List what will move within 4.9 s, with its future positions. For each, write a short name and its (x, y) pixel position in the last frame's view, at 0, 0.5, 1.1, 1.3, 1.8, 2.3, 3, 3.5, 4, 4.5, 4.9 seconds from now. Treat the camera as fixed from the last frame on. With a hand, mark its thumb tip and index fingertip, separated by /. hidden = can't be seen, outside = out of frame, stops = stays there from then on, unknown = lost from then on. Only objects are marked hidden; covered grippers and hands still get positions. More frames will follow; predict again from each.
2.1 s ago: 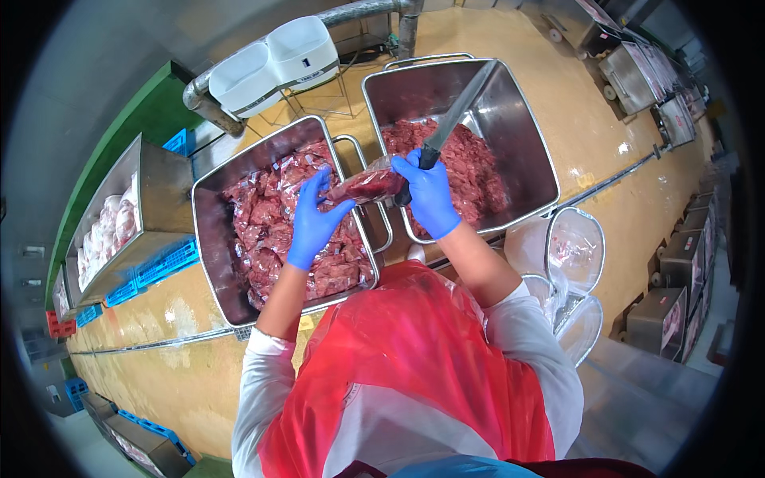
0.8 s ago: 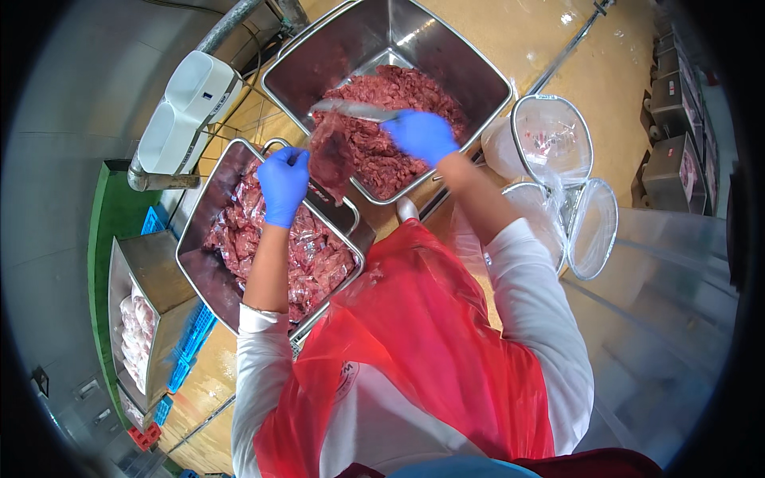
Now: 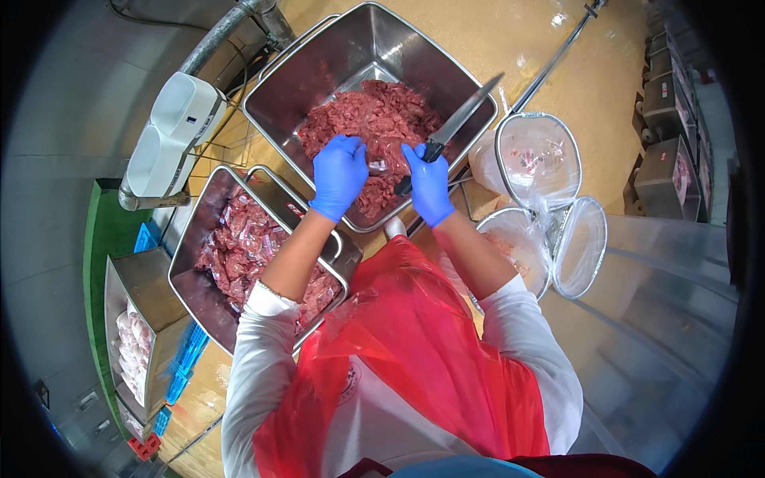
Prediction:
long knife with black handle: (449, 129) (415, 4) (372, 13) (356, 38) (488, 143) (510, 334) (526, 300) (455, 285) (360, 261) (265, 234) (252, 245)
clear plastic meat bag: (382, 155) (365, 100) (362, 85) (343, 107) (319, 98) (377, 164) (499, 272) hidden hidden hidden hidden
left hand: (361, 145)/(357, 139) (305, 120)/(313, 121) (284, 247)/(284, 245) (308, 177)/(302, 169) (312, 90)/(309, 85) (383, 125)/(380, 125) (416, 258)/(409, 240) (311, 352)/(307, 351) (295, 308)/(283, 298) (279, 278)/(251, 255) (274, 273)/(256, 252)
right hand: (405, 149)/(419, 159) (392, 36)/(403, 40) (367, 37)/(374, 36) (359, 66)/(366, 66) (452, 170)/(461, 175) (483, 330)/(484, 336) (526, 325)/(530, 323) (487, 254)/(492, 247) (531, 291)/(537, 299) (272, 266)/(275, 261) (266, 280)/(267, 278)

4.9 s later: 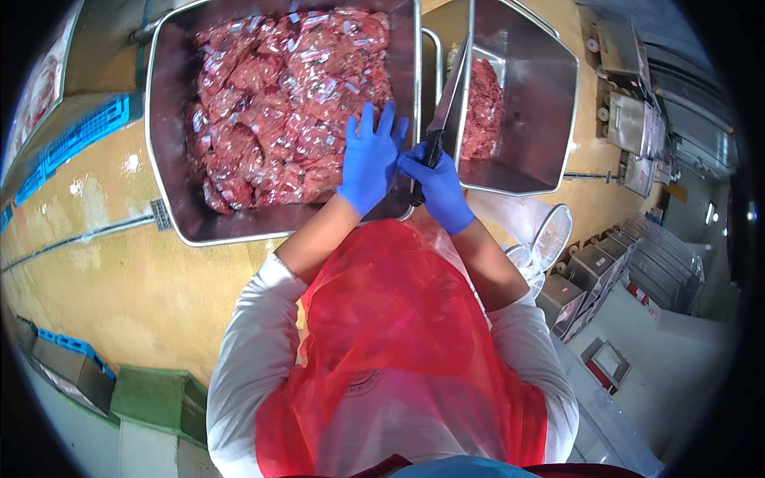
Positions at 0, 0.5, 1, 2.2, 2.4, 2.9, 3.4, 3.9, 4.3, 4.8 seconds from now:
long knife with black handle: (441, 117) (450, 138) (489, 184) (603, 120) (579, 163) (572, 133) (550, 158) (561, 186) (569, 189) (543, 185)
clear plastic meat bag: hidden hidden (316, 182) (554, 127) (565, 141) (576, 135) (564, 156) (597, 181) (585, 186) (571, 193)
left hand: (399, 154)/(415, 119) (409, 194)/(413, 167) (298, 171)/(297, 172) (547, 118)/(539, 107) (582, 120)/(573, 109) (578, 133)/(568, 126) (566, 148)/(557, 144) (601, 173)/(595, 175) (584, 190)/(577, 187) (567, 189)/(561, 191)
right hand: (406, 161)/(413, 160) (411, 172)/(416, 174) (461, 202)/(465, 209) (579, 122)/(574, 126) (574, 191)/(567, 191) (565, 156)/(559, 154) (557, 178)/(551, 180) (552, 197)/(541, 196) (565, 215)/(559, 221) (533, 202)/(522, 208)

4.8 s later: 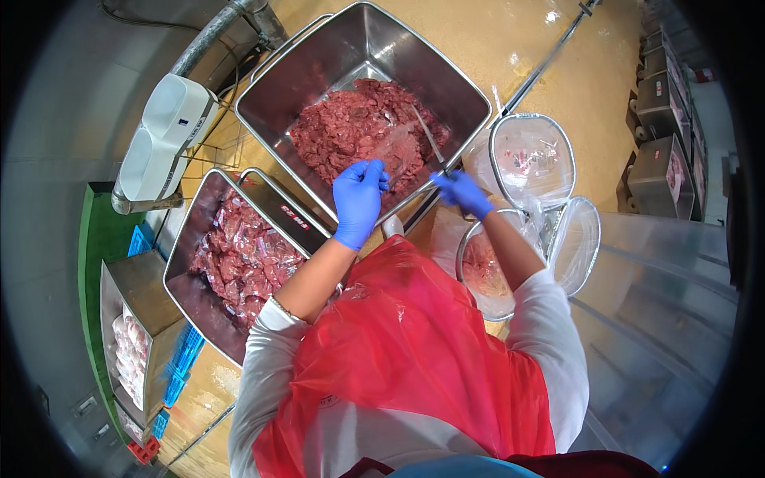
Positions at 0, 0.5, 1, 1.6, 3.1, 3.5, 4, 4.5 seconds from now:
long knife with black handle: (434, 146) (434, 152) (438, 27) (388, 65) (248, 190) (332, 95) (416, 57) (403, 176)
clear plastic meat bag: (399, 152) (390, 104) (365, 93) (360, 97) hidden hidden hidden hidden
clear plastic meat bag: hidden hidden hidden hidden (241, 261) (294, 179) (371, 133) (350, 147)
left hand: (378, 163)/(385, 168) (356, 84)/(366, 89) (304, 100)/(313, 102) (291, 307)/(292, 308) (229, 249)/(216, 230) (255, 180)/(254, 178) (336, 139)/(330, 136) (347, 149)/(340, 145)
right hand: (435, 176)/(444, 186) (404, 164)/(413, 165) (400, 56)/(418, 57) (369, 67)/(370, 67) (249, 248)/(256, 236) (313, 144)/(333, 138) (385, 82)/(403, 84) (420, 199)/(438, 195)

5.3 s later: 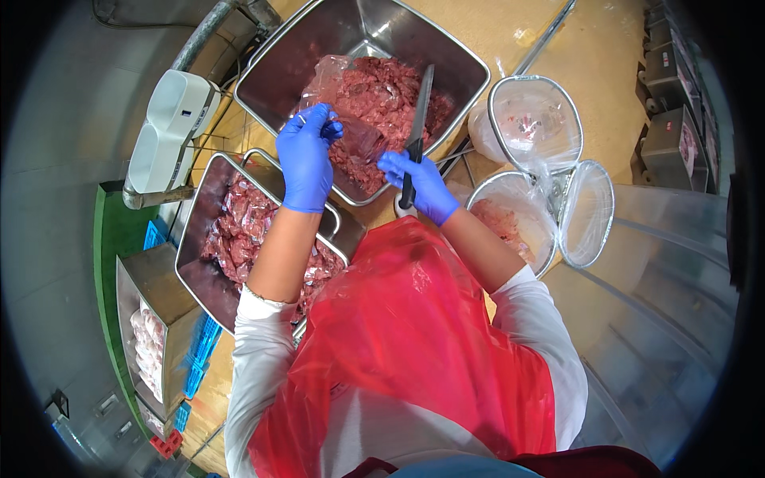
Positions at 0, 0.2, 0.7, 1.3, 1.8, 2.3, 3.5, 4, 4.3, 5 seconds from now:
long knife with black handle: (416, 134) (439, 94) (391, 89) (455, 30) (378, 70) (424, 48) (610, 188) (523, 267) hidden hidden
clear plastic meat bag: (349, 129) (366, 96) (337, 102) (326, 99) (295, 111) (351, 101) (486, 144) (496, 226) hidden hidden
left hand: (323, 108)/(328, 111) (336, 94)/(341, 95) (309, 93)/(314, 93) (261, 100)/(267, 99) (263, 94)/(267, 97) (286, 86)/(289, 88) (292, 251)/(295, 249) (292, 267)/(294, 265) (303, 314)/(306, 313) (298, 297)/(298, 300)
right hand: (394, 154)/(400, 156) (403, 117)/(413, 117) (372, 131)/(373, 121) (409, 59)/(426, 65) (358, 98)/(369, 97) (380, 75)/(397, 74) (559, 165)/(569, 182) (532, 281)/(541, 286) (503, 247)/(508, 241) (556, 238)/(561, 252)

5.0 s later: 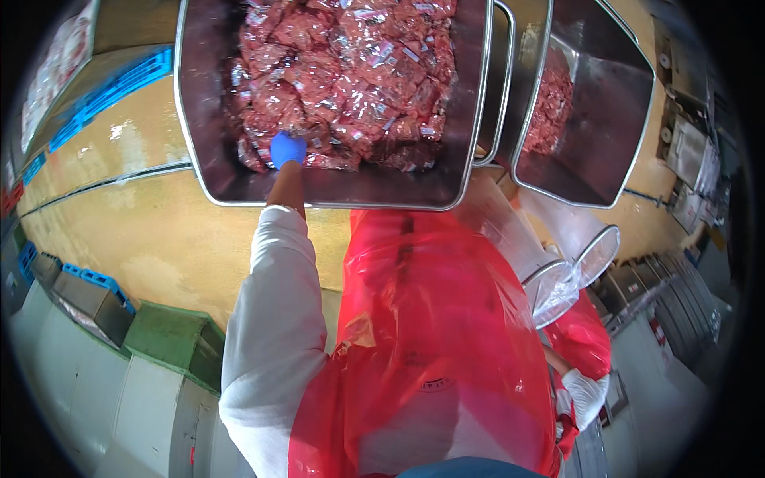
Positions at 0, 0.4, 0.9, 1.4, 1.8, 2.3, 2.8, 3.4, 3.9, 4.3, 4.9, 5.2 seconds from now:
long knife with black handle: hidden hidden (563, 249) (497, 108) (692, 164) (698, 214) (636, 218) (630, 167) (597, 206) (629, 222) (701, 224) (708, 206)
clear plastic meat bag: (313, 153) (314, 152) (321, 153) (449, 178) (622, 176) (673, 194) (652, 181) (630, 188) (641, 220) (638, 183) (658, 179) (666, 163)
left hand: (300, 139)/(292, 140) (294, 137)/(288, 135) (309, 139)/(308, 141) (441, 173)/(428, 170) (597, 179)/(609, 145) (655, 184)/(668, 175) (677, 166)/(673, 155) (639, 177)/(633, 168) (654, 205)/(653, 207) (660, 150)/(660, 151) (642, 115)/(639, 118) (582, 74)/(576, 73)
right hand: (550, 325)/(540, 331) (559, 300)/(546, 306) (559, 259)/(547, 268) (473, 194)/(477, 157) (651, 178)/(656, 180) (688, 201)/(685, 205) (626, 240)/(616, 241) (624, 192)/(619, 187) (585, 211)/(580, 210) (622, 209)/(619, 213) (686, 210)/(686, 219) (692, 183)/(692, 187)

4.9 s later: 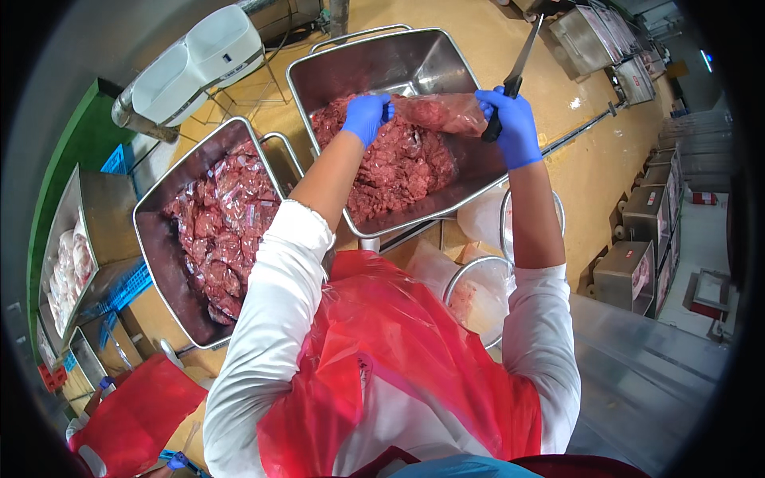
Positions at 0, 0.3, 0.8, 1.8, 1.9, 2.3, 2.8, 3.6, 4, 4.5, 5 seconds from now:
long knife with black handle: (515, 74) (497, 54) (522, 173) (521, 317) (502, 361) (511, 346) (335, 224) (392, 102) (458, 160) (407, 140) (428, 191)
clear plastic meat bag: (440, 114) (419, 98) (451, 169) (497, 271) (487, 302) hidden hidden hidden hidden hidden hidden
clear plastic meat bag: hidden hidden hidden hidden hidden (261, 297) (223, 292) (331, 186) (386, 150) (397, 171) (400, 176)
left hand: (386, 93)/(388, 98) (303, 138)/(309, 138) (251, 305)/(251, 306) (247, 289)/(241, 293) (247, 285)/(241, 289) (247, 282)/(244, 285) (213, 277)/(213, 282) (291, 184)/(287, 177) (382, 128)/(376, 125) (381, 160)/(375, 159) (407, 144)/(409, 150)
right hand: (482, 93)/(496, 98) (458, 69)/(464, 71) (502, 176)/(501, 181) (532, 308)/(524, 311) (515, 342)/(508, 344) (507, 331)/(509, 330) (327, 261)/(328, 244) (347, 158)/(373, 152) (471, 191)/(481, 192) (428, 155)/(435, 156) (414, 207)/(415, 208)

